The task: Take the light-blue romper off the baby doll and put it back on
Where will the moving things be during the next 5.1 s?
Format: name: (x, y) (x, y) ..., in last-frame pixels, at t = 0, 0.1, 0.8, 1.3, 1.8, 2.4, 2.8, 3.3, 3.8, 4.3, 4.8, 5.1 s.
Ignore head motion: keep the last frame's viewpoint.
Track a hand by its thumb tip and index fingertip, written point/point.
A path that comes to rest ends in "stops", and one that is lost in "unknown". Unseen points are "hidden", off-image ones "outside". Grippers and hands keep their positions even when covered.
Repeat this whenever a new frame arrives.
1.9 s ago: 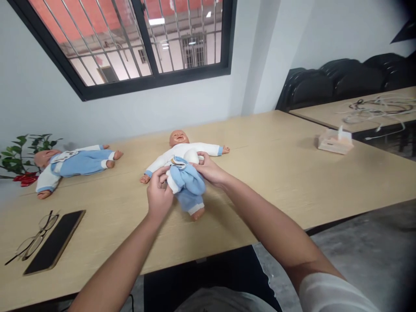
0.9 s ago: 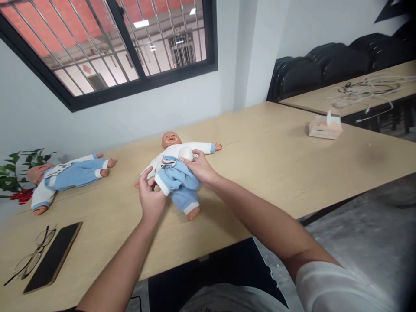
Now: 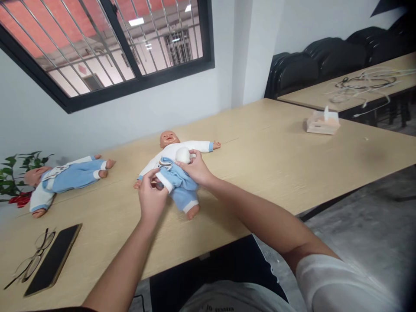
baby doll in white shirt: (173, 153) (172, 154) (171, 154) (173, 156) (173, 158) (173, 158) (172, 159) (173, 159) (182, 161) (183, 164) (178, 164) (179, 164)
light-blue romper: (179, 180) (178, 182) (180, 174) (182, 172) (189, 174) (189, 173) (192, 170) (190, 171) (194, 175) (188, 178) (181, 180) (183, 181)
left hand: (167, 182)/(159, 169) (168, 182)/(158, 168) (170, 183)/(157, 171) (194, 194)/(181, 176) (185, 186)/(183, 183) (173, 176)/(173, 174) (177, 174)/(177, 169) (174, 176)/(173, 174) (169, 172)/(167, 169) (174, 205)/(163, 193) (189, 229)/(180, 213) (189, 228)/(189, 223)
right hand: (175, 162)/(187, 152) (174, 164)/(186, 153) (188, 150)/(188, 151) (189, 152)/(193, 155) (201, 171)/(195, 158) (202, 202)/(199, 191) (209, 182)/(213, 179) (203, 190)/(208, 184) (221, 221)/(224, 212) (193, 223)/(190, 220) (201, 174)/(201, 173) (204, 175)/(202, 174)

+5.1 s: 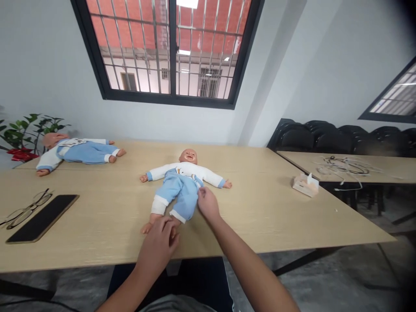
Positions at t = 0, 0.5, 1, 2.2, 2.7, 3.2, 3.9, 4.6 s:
baby doll in white shirt: (185, 174) (184, 174) (184, 177) (186, 177) (184, 177) (182, 177) (183, 177) (190, 183)
left hand: (176, 230)/(177, 226) (162, 223)/(161, 220) (161, 238)/(159, 234) (170, 176)/(167, 176) (169, 175)/(167, 172) (168, 177)/(169, 175) (164, 178)/(166, 175) (164, 174)/(165, 170)
right hand: (201, 191)/(199, 189) (201, 191)/(199, 187) (203, 185)/(205, 178) (177, 167)/(176, 169) (184, 169)/(178, 163) (184, 174)/(183, 172) (167, 170)/(162, 167) (182, 172)/(174, 171)

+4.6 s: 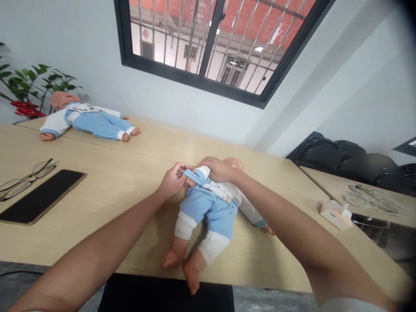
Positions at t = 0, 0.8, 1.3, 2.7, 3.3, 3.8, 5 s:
baby doll in white shirt: (218, 191) (210, 185) (208, 184) (210, 187) (218, 189) (216, 190) (218, 193)
light-blue romper: (211, 205) (204, 202) (203, 201) (199, 204) (205, 209) (205, 212) (207, 215)
left hand: (189, 173)/(190, 169) (185, 167)/(181, 176) (191, 179)/(195, 174) (166, 173)/(164, 175) (231, 194)/(235, 185) (222, 190)/(229, 189) (224, 179)/(227, 177)
right hand: (208, 174)/(198, 171) (192, 168)/(196, 171) (189, 161)/(196, 165) (231, 201)/(228, 203) (232, 204)/(230, 203) (233, 211)/(231, 208) (232, 200)/(225, 197)

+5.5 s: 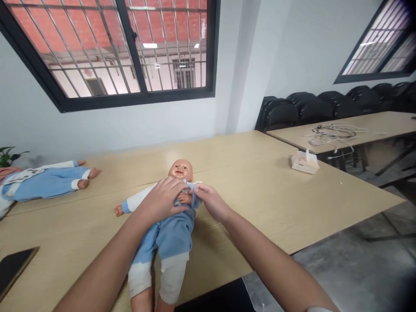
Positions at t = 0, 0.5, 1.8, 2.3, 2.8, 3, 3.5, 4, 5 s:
light-blue romper: (169, 230) (172, 233) (163, 228) (169, 225) (173, 230) (175, 233) (164, 236) (156, 228) (173, 238)
left hand: (187, 206)/(189, 192) (190, 204)/(192, 198) (176, 192)/(176, 184) (174, 192)/(174, 186) (186, 204)/(189, 196) (189, 208)/(197, 204) (173, 210)/(179, 199) (153, 175)/(146, 168) (200, 219)/(209, 224)
right hand: (193, 187)/(190, 193) (202, 187)/(204, 195) (191, 217)/(187, 213) (203, 202)/(202, 205) (201, 182)/(202, 193) (193, 176)/(198, 185) (193, 179)/(193, 182) (195, 209)/(193, 214) (194, 180)/(195, 189)

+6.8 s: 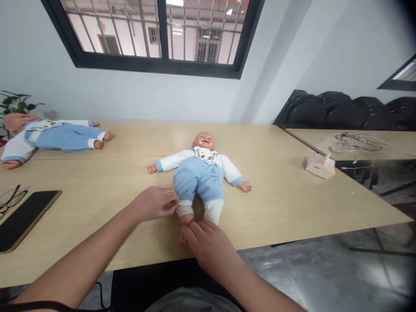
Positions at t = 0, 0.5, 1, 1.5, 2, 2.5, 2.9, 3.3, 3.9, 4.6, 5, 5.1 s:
light-blue romper: (199, 179) (199, 179) (198, 181) (198, 180) (198, 182) (199, 184) stops
left hand: (175, 205)/(174, 207) (175, 197)/(172, 197) (171, 207)/(172, 209) (201, 243)/(212, 233) (203, 238)/(203, 236) (200, 243)/(205, 240) (201, 242)/(208, 238) (202, 245)/(203, 243) (202, 248)/(204, 248) (179, 194)/(181, 192) stops
right hand: (188, 235)/(185, 235) (193, 233)/(191, 219) (189, 233)/(184, 224) (224, 208)/(221, 201) (216, 223)/(212, 224) (217, 218)/(213, 224) (224, 226)/(222, 230) (209, 227)/(207, 230) (220, 175)/(218, 171) (221, 175)/(223, 173) unknown

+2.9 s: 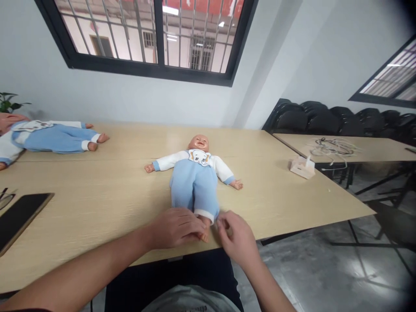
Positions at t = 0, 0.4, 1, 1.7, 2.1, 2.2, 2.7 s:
left hand: (198, 237)/(204, 233) (199, 240)/(200, 238) (199, 242)/(201, 242) (177, 194)/(178, 192) (177, 191)/(178, 189) (177, 191)/(178, 189) (175, 187)/(177, 181)
right hand: (219, 222)/(217, 226) (205, 223)/(203, 226) (214, 175)/(212, 172) (215, 175)/(216, 174) unknown

